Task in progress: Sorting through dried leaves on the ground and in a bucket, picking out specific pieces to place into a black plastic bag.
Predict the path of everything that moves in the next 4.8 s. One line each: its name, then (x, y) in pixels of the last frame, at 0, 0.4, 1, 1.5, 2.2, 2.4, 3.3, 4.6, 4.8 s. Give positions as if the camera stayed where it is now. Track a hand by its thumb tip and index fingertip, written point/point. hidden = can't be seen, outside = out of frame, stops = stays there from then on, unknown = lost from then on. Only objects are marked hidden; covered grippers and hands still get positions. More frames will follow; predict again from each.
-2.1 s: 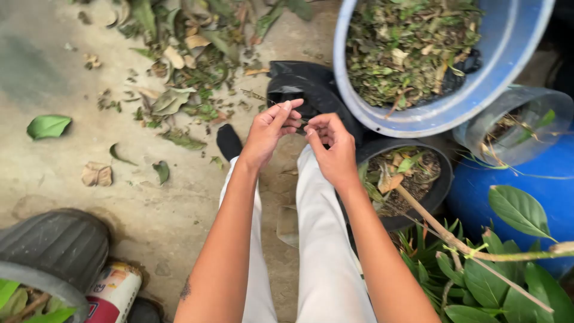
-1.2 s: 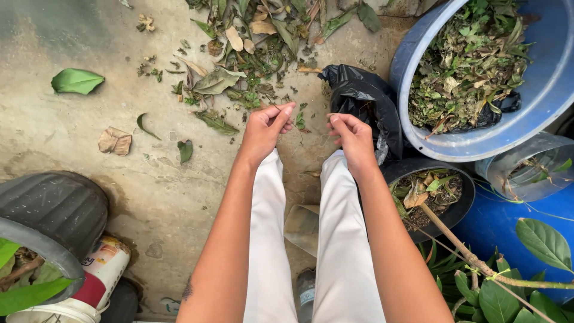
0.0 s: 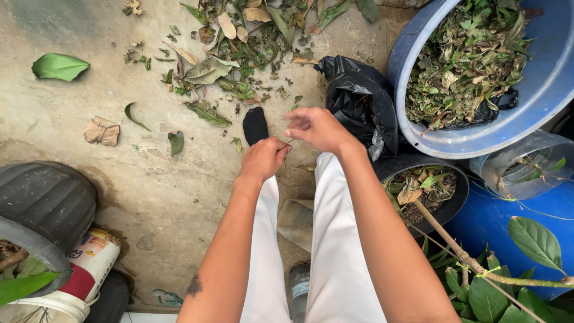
black plastic bag: (359, 100) (359, 100) (359, 100) (359, 100) (368, 101) (367, 94) (363, 88) (354, 85) (354, 85)
left hand: (287, 148)/(288, 148) (290, 146)/(288, 147) (293, 143)/(289, 144) (358, 131)/(332, 116) (343, 119)/(332, 109) (340, 113)/(328, 98) (337, 98)/(325, 84) (252, 76)/(251, 71) (253, 83)/(250, 67)
right hand: (288, 134)/(285, 119) (303, 125)/(300, 118) (324, 125)/(325, 109) (364, 144)/(356, 142) (375, 117)/(381, 99) (371, 103)/(370, 97) (359, 70)/(360, 61) (257, 71)/(258, 60) (261, 83)/(261, 78)

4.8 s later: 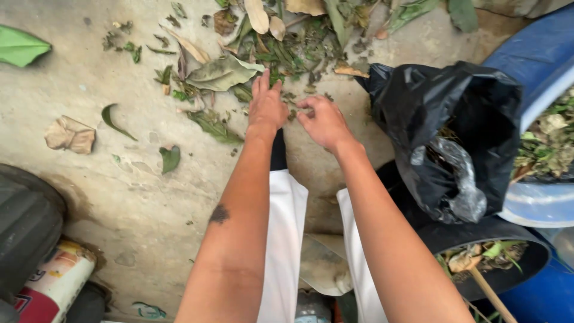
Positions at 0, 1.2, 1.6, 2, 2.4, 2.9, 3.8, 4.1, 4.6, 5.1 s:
black plastic bag: (448, 135) (448, 135) (448, 135) (448, 135) (443, 124) (427, 116) stops
short thin stem: hidden (308, 155) (311, 177) (398, 172) hidden hidden hidden hidden hidden hidden
left hand: (281, 103)/(279, 80) (304, 161)/(298, 151) (312, 181)/(306, 169) (395, 204)/(374, 184) (485, 188)/(477, 173) outside (527, 135)/(546, 88) (528, 131)/(552, 87) (535, 132)/(554, 89) (534, 139)/(547, 95)
right hand: (298, 115)/(298, 105) (310, 160)/(307, 139) (322, 170)/(333, 142) (404, 182)/(397, 172) (464, 156)/(475, 133) (532, 151)/(531, 144) outside (564, 107)/(558, 82) (550, 77)/(556, 72) outside

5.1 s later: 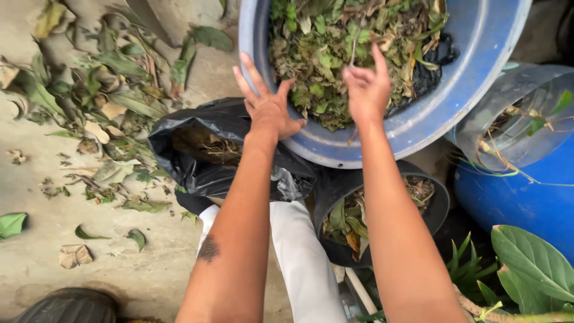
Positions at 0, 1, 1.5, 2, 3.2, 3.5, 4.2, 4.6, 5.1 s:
wilted leafy sprig: (355, 43) (316, 118) (325, 178) (361, 193) outside outside outside outside hidden
left hand: (303, 126)/(290, 84) (265, 192)/(262, 173) (325, 180)/(326, 162) (354, 208)/(355, 189) outside outside outside outside unknown
right hand: (343, 73)/(370, 45) (314, 169)/(335, 138) (314, 224)/(349, 195) (378, 217)/(378, 205) outside outside outside outside outside

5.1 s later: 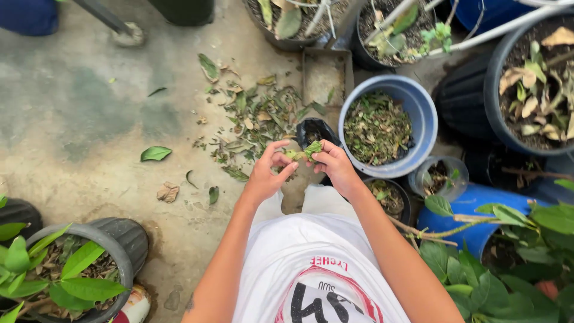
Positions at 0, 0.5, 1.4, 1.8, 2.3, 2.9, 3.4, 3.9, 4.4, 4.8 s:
wilted leafy sprig: (303, 153) (254, 165) (215, 186) (237, 178) (272, 178) (287, 177) (301, 183) (305, 175) (292, 184) (286, 187)
left hand: (295, 165)/(290, 147) (250, 178)/(250, 174) (210, 176)/(214, 172) (235, 161)/(241, 157) (276, 165)/(281, 165) (288, 169)/(294, 162) (303, 170)/(307, 162) (296, 160)/(301, 156) (283, 163)/(288, 161) (275, 165)/(283, 161)
right hand: (315, 154)/(312, 152) (262, 164)/(262, 157) (230, 159)/(236, 134) (243, 171)/(239, 152) (282, 169)/(282, 159) (338, 169)/(336, 162) (304, 182)/(304, 168) (317, 162)/(318, 160) (316, 142)/(317, 141) (292, 164)/(290, 143)

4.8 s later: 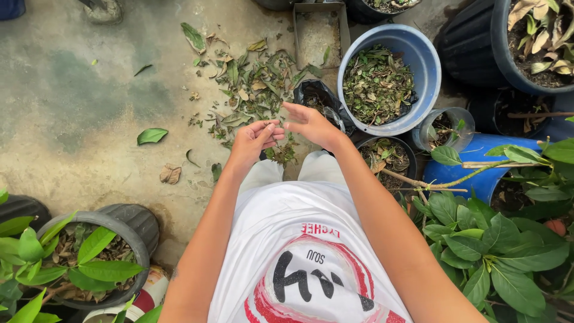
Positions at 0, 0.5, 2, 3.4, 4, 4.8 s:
wilted leafy sprig: (283, 148) (278, 146) (300, 136) (290, 133) (273, 118) (289, 131)
left hand: (271, 126)/(278, 123) (261, 119)/(269, 118) (248, 118)/(244, 109) (287, 128)/(287, 123) (269, 120)/(267, 118) (245, 116)/(245, 112)
right hand: (287, 124)/(284, 104) (287, 150)/(285, 149) (305, 128)/(303, 128) (299, 126)/(297, 122) (305, 114)/(304, 96) (294, 125)/(293, 121)

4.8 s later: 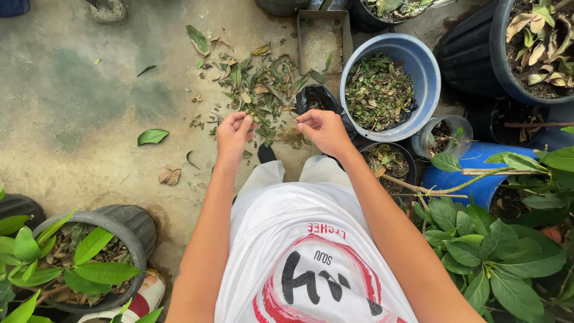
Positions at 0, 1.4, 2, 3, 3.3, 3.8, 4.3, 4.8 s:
wilted leafy sprig: (293, 133) (306, 124) (301, 130) (299, 138) (300, 138) (302, 138) (298, 133) (295, 125)
left hand: (249, 117)/(249, 113) (277, 133)/(271, 114) (304, 144)/(296, 128) (292, 133)/(294, 127) (287, 130)/(289, 128) (270, 122)/(267, 116) (297, 140)/(295, 127) (284, 126)/(280, 123)

